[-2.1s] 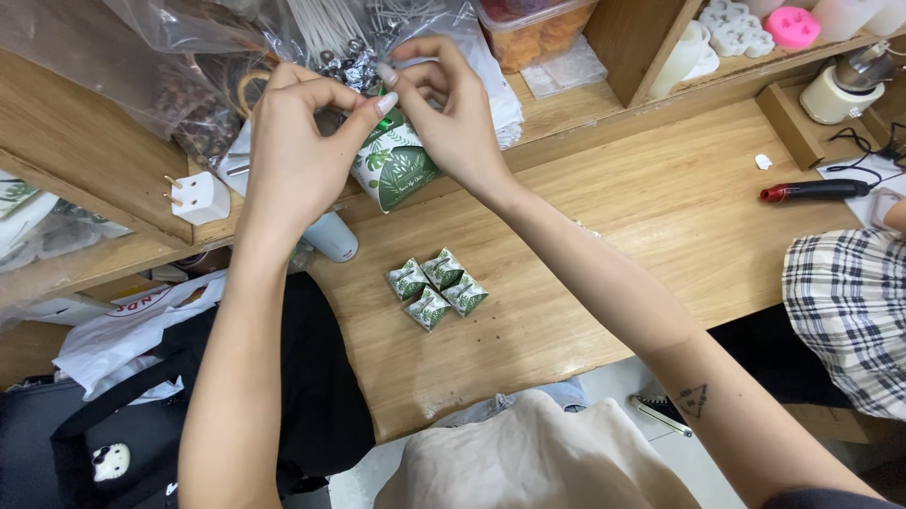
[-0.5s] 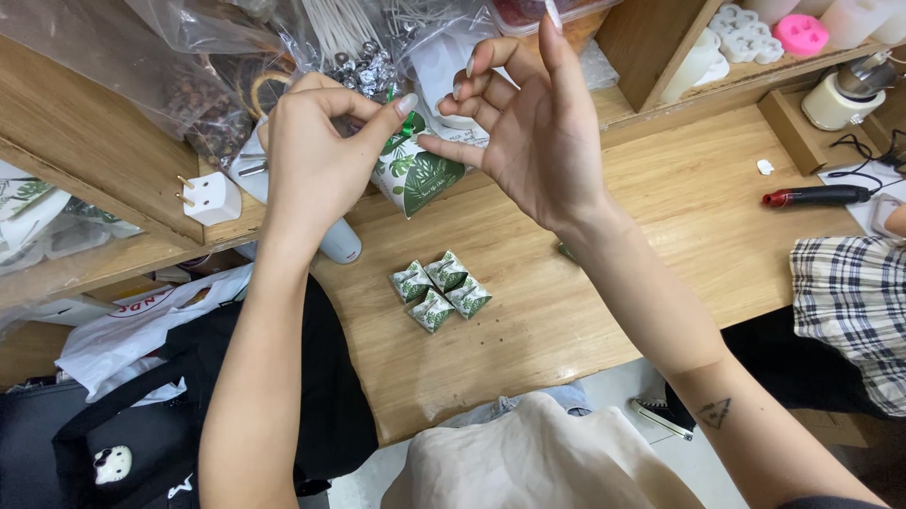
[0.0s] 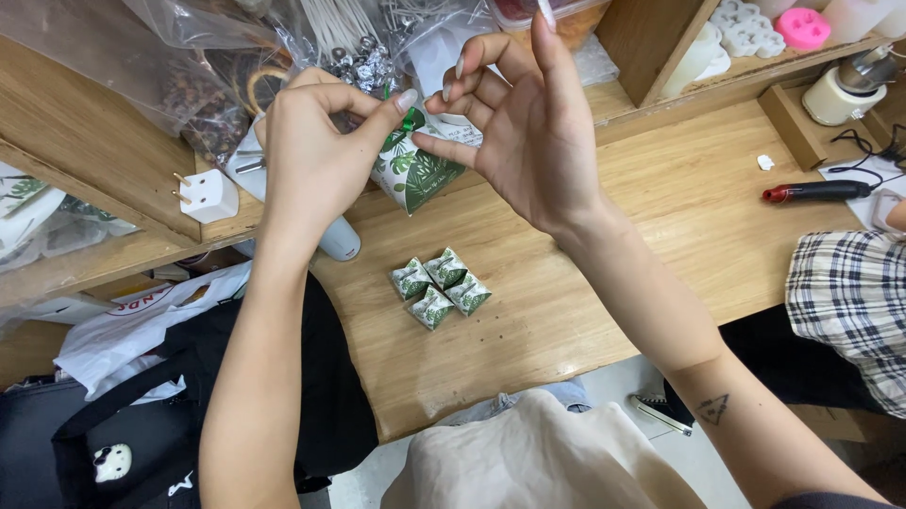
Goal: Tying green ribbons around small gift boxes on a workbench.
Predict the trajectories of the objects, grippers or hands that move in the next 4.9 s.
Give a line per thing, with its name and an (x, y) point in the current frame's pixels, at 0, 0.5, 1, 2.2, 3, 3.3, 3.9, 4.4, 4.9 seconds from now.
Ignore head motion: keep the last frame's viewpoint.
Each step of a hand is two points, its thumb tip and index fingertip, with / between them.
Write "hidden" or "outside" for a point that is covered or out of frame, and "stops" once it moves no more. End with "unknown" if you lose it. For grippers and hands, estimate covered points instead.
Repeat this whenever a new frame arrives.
right hand: (554, 25)/(473, 77) (569, 20)/(486, 77) (565, 12)/(483, 76) (540, 33)/(467, 83) (553, 35)/(478, 89) (547, 39)/(475, 87) (544, 33)/(471, 87) (533, 31)/(461, 86) (521, 44)/(456, 85)

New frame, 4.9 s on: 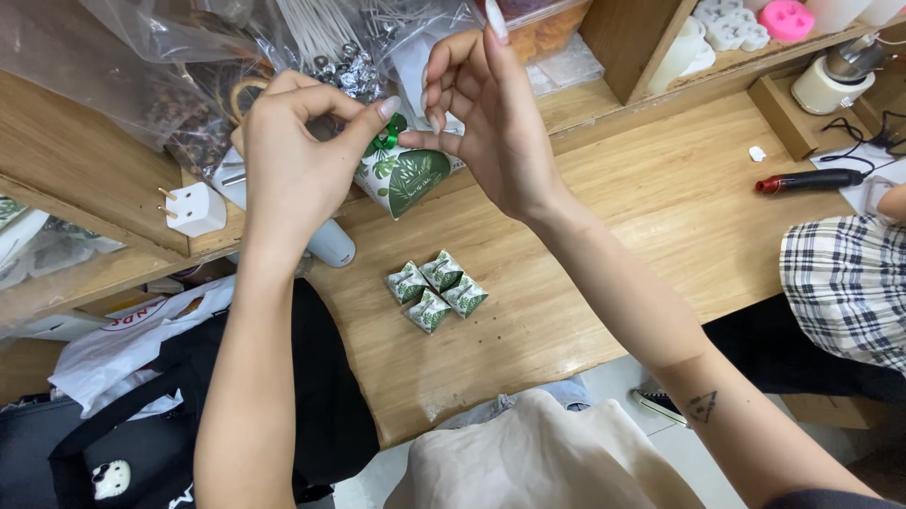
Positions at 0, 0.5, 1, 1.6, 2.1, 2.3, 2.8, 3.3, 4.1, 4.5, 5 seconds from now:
large leaf-print gift box with green ribbon: (401, 170) (400, 168) (386, 173) (379, 172) (369, 167) (375, 166) (400, 151) (422, 155) (432, 139) (437, 148) (399, 151)
left hand: (385, 110)/(366, 116) (388, 113)/(369, 117) (377, 112)/(365, 116) (383, 130)/(372, 128) (371, 132)/(362, 129) (378, 134)/(368, 132) (395, 134)/(380, 125) (406, 160)/(364, 113) (463, 167)/(433, 131) (465, 182)/(421, 152) (438, 173)/(413, 152)
right hand: (502, 36)/(438, 80) (490, 107)/(487, 77) (419, 141)/(383, 124) (408, 164)/(425, 142) (407, 191)/(422, 158) (416, 186)/(426, 174) (432, 132)/(445, 127) (440, 135)/(455, 135) (468, 150)/(481, 149) (466, 153)/(474, 154) (449, 163)/(462, 168)

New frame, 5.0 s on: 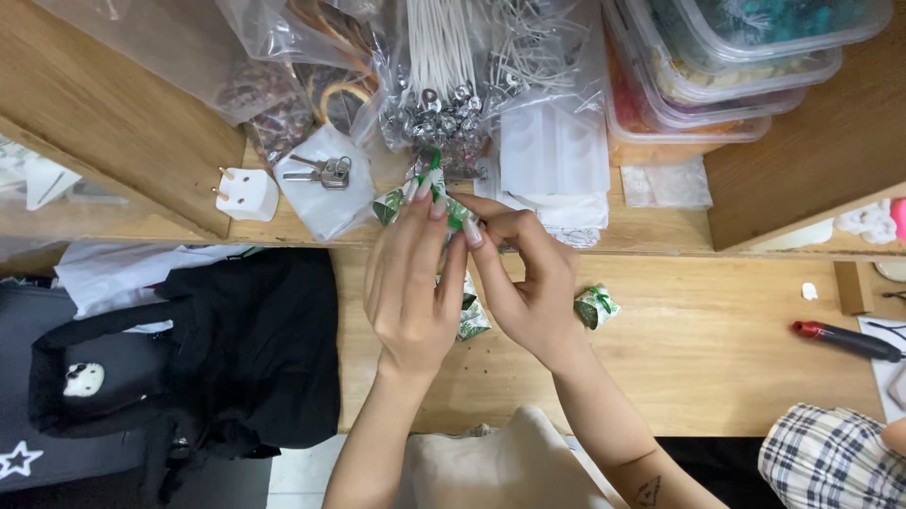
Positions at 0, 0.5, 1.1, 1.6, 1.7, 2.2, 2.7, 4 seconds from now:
large leaf-print gift box with green ribbon: (422, 209) (424, 213) (432, 238) (459, 257) stops
left hand: (461, 233)/(438, 212) (447, 239)/(454, 221) (456, 244)/(460, 229) (484, 259)/(463, 237) (494, 267)/(457, 248) (500, 367)/(376, 500) (453, 422)/outside (546, 331)/(412, 309)
right hand: (475, 229)/(488, 239) (482, 177)/(474, 142) (492, 187)/(444, 151) (559, 234)/(534, 197) (569, 240)/(552, 204) (719, 323)/(731, 302) (812, 350)/(817, 337) (654, 328)/(676, 293)

